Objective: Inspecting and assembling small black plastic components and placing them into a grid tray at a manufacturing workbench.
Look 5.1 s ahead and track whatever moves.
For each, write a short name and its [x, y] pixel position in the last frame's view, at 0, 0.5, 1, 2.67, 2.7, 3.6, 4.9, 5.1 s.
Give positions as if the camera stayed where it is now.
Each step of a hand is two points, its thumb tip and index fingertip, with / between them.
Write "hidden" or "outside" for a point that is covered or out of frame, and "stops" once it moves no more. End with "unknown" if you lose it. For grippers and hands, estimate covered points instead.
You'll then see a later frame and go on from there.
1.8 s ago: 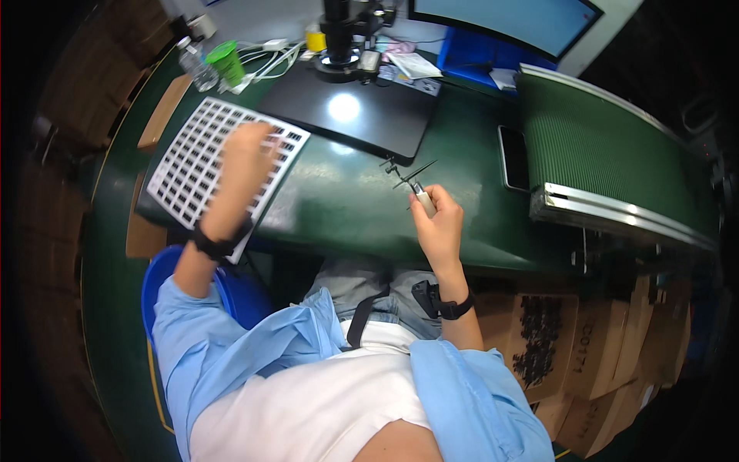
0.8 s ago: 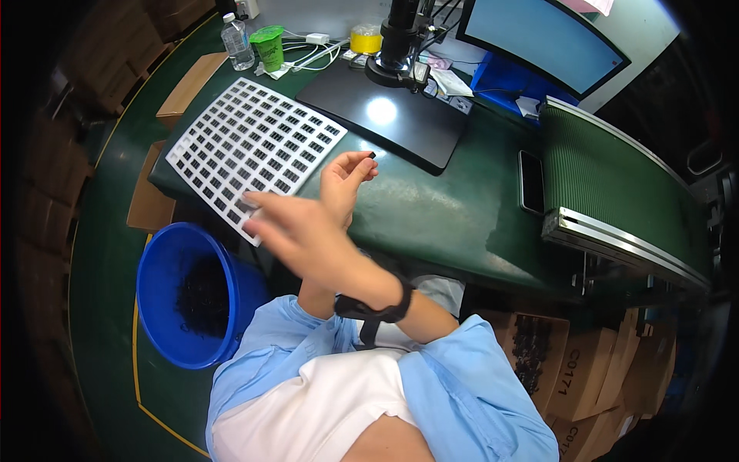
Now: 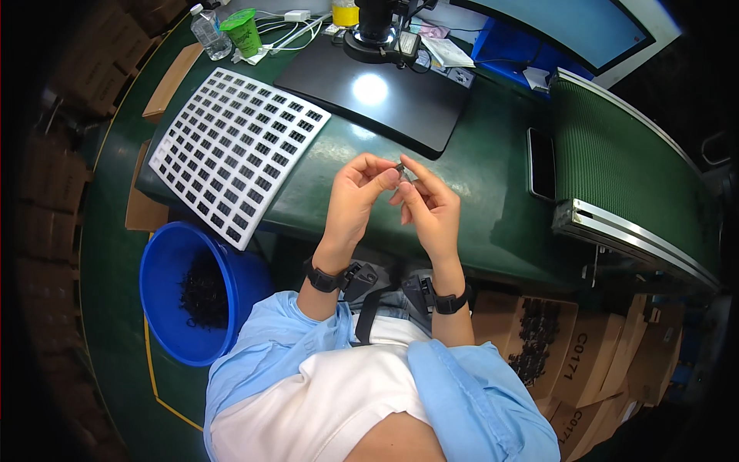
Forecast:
silver craft knife: [409, 181] [419, 182] [421, 185] [446, 210] [445, 210] [451, 211] [478, 230] [610, 233]
small black plastic component: [400, 169] [407, 172] [414, 176] [354, 77] [354, 78] hidden hidden hidden
right hand: [403, 185]/[402, 158] [415, 188]/[410, 162] [418, 188]/[412, 165] [438, 201]/[433, 190] [438, 201]/[432, 191] [445, 204]/[438, 197] [469, 224]/[476, 229] [600, 228]/[603, 228]

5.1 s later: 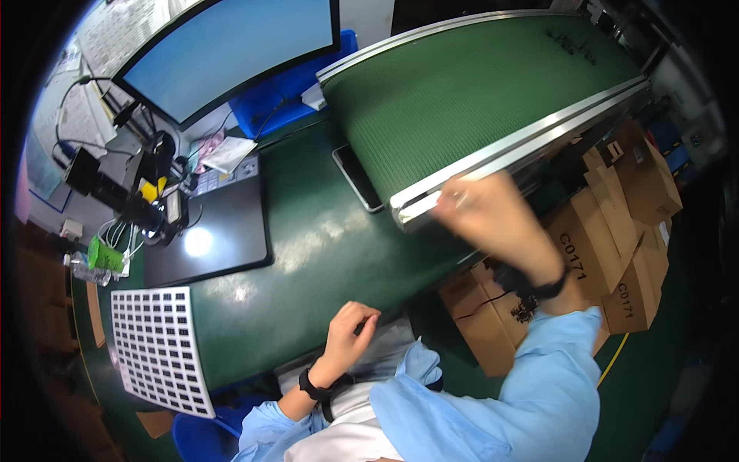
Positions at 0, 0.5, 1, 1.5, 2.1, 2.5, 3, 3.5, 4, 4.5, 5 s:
silver craft knife: [460, 200] [590, 52] [577, 37] [384, 263] [345, 292] [340, 301] [352, 265] [318, 284] [313, 290] stops
black plastic sprue: hidden [576, 51] [569, 30] [345, 239] [319, 258] [319, 250] [323, 264] [316, 265] stops
small black plastic component: hidden hidden hidden [347, 271] [311, 278] [318, 276] [295, 270] [300, 277] [301, 284] stops
small black plastic component: hidden hidden hidden [331, 226] [312, 243] [313, 232] [308, 255] stops
left hand: [375, 317]/[376, 316] [375, 310]/[377, 308] [377, 309]/[379, 306] [356, 285]/[348, 270] [314, 288]/[312, 285] [314, 284]/[313, 282] [291, 277]/[292, 269] [298, 284]/[297, 278] [298, 290]/[295, 285] unknown
right hand: [440, 210]/[449, 201] [585, 55]/[591, 58] [570, 36]/[575, 35] [354, 265]/[362, 265] [316, 281]/[325, 288] [320, 267]/[328, 275] [333, 263]/[341, 266] [313, 285]/[309, 282] [310, 294]/[299, 273] [310, 296]/[298, 275] unknown

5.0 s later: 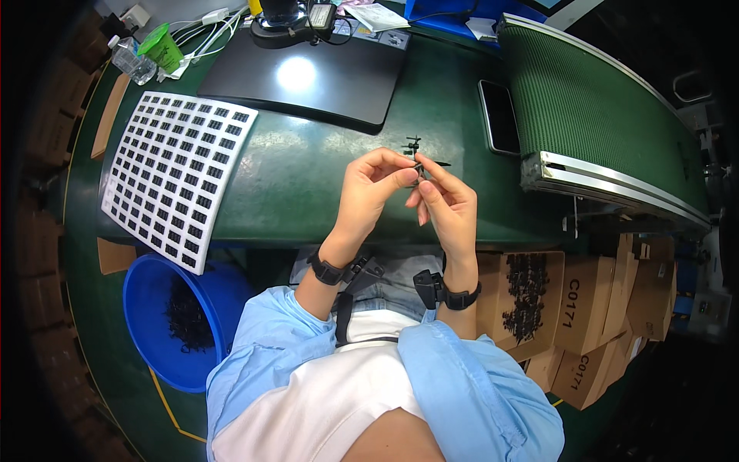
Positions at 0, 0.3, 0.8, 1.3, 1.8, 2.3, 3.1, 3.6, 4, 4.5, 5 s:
silver craft knife: [425, 179] [424, 179] [433, 178] [425, 193] [429, 193] [434, 193] [444, 221] [445, 221] [419, 170] [423, 168] [420, 200]
black plastic sprue: [416, 155] [416, 155] [416, 155] [416, 155] [416, 155] [416, 155] [416, 155] [416, 155] [411, 148] [406, 146] [398, 155]
small black plastic component: [419, 169] [418, 169] [409, 154] [291, 58] [291, 60] [275, 63] [121, 163] [122, 167] hidden hidden hidden
small black plastic component: [412, 179] [412, 179] [412, 179] [412, 179] [412, 179] [412, 179] [412, 179] [412, 179] [400, 161] [397, 162] [393, 159]
small black plastic component: [412, 146] [412, 146] [412, 146] [412, 146] [412, 146] [412, 146] [412, 146] [412, 146] [411, 136] [388, 134] [384, 135]
left hand: [411, 173]/[409, 166] [412, 173]/[411, 166] [403, 159]/[401, 153] [288, 69]/[284, 67] [296, 63]/[290, 66] [281, 74]/[281, 72] [120, 168]/[119, 165] [119, 171]/[118, 167] [186, 167]/[199, 153] [399, 165]/[394, 158] [393, 161]/[397, 156]

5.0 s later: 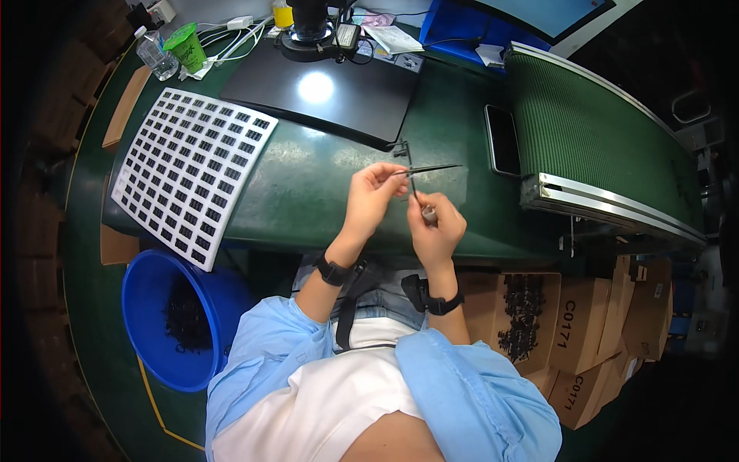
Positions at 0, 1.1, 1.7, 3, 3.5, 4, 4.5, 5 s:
silver craft knife: [428, 214] [415, 187] [418, 189] [434, 221] [440, 214] [439, 210] [442, 210] [435, 218]
small black plastic component: [405, 174] [410, 177] [413, 180] [314, 77] [294, 106] [125, 161] hidden hidden
small black plastic component: [400, 151] hidden hidden [402, 176] stops
left hand: [404, 176]/[409, 172] [405, 179]/[409, 175] [407, 184]/[411, 179] [313, 82]/[312, 83] [290, 110]/[290, 106] [125, 162]/[122, 160] [126, 168]/[126, 165] [127, 161]/[125, 158]
right hand: [412, 197]/[418, 198] [411, 191]/[413, 167] [416, 193]/[413, 171] [428, 215]/[432, 197] [436, 211]/[440, 194] [434, 208]/[438, 191] [437, 207]/[441, 191] [418, 215]/[429, 202]

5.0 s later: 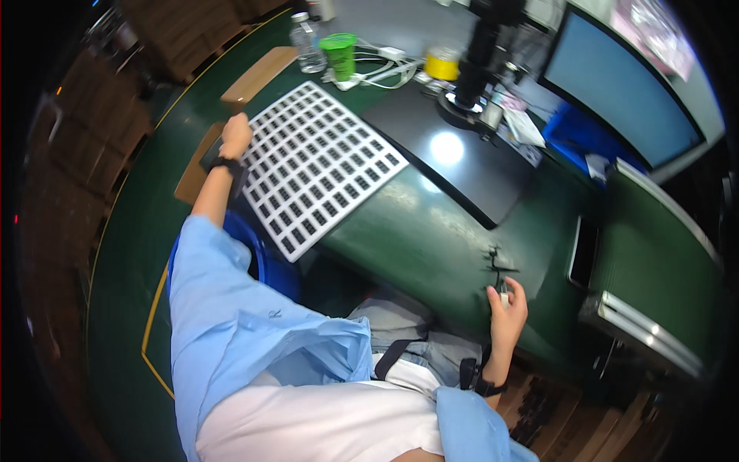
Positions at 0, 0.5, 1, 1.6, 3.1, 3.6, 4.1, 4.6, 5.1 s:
silver craft knife: [505, 298] [504, 285] [490, 293] [280, 274] [476, 268] [500, 283] [493, 286] [493, 287] [498, 290]
black plastic sprue: [498, 269] [505, 256] [481, 267] [231, 261] hidden hidden hidden hidden hidden
small black plastic component: [493, 254] [496, 238] [467, 243] [445, 219] [472, 257] [453, 158] [447, 131] [446, 130] [438, 145]
left hand: [245, 125]/[244, 122] [482, 261]/[479, 247] [462, 243]/[461, 248] [441, 223]/[443, 217] [465, 261]/[464, 253] [456, 162]/[452, 157] [451, 137]/[447, 138] [452, 137]/[447, 138] [436, 150]/[435, 144]
right hand: [492, 290]/[505, 282] [497, 276]/[500, 276] [480, 285]/[486, 285] [285, 287]/[288, 270] [478, 269]/[476, 248] [498, 280]/[502, 261] [493, 286]/[499, 268] stops

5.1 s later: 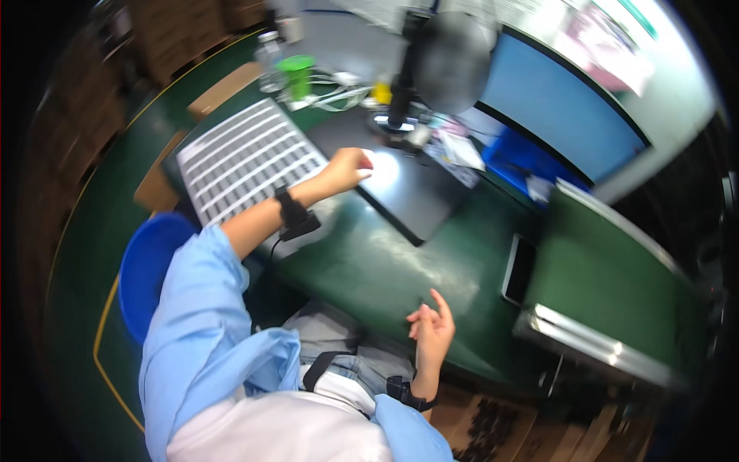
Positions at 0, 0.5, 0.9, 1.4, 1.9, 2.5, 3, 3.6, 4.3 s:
silver craft knife: [425, 308] [428, 307] [431, 309] [429, 307] [464, 301] [677, 313] [682, 327] [525, 343] [439, 300]
small black plastic component: [372, 169] [201, 138] [204, 143] hidden hidden hidden hidden hidden hidden
black plastic sprue: hidden hidden hidden hidden hidden [687, 351] [679, 323] [531, 296] [457, 278]
left hand: [369, 173]/[369, 168] [199, 144]/[201, 139] [201, 146]/[201, 143] [199, 146]/[200, 145] [309, 249]/[326, 229] [427, 339]/[435, 344] [430, 339]/[438, 342] [457, 308]/[460, 310] [416, 280]/[414, 286]
right hand: [422, 306]/[428, 291] [425, 303]/[430, 290] [429, 304]/[434, 292] [428, 303]/[434, 290] [457, 300]/[462, 288] [672, 316]/[672, 317] [681, 332]/[683, 330] [493, 305]/[504, 303] [435, 289]/[437, 299]

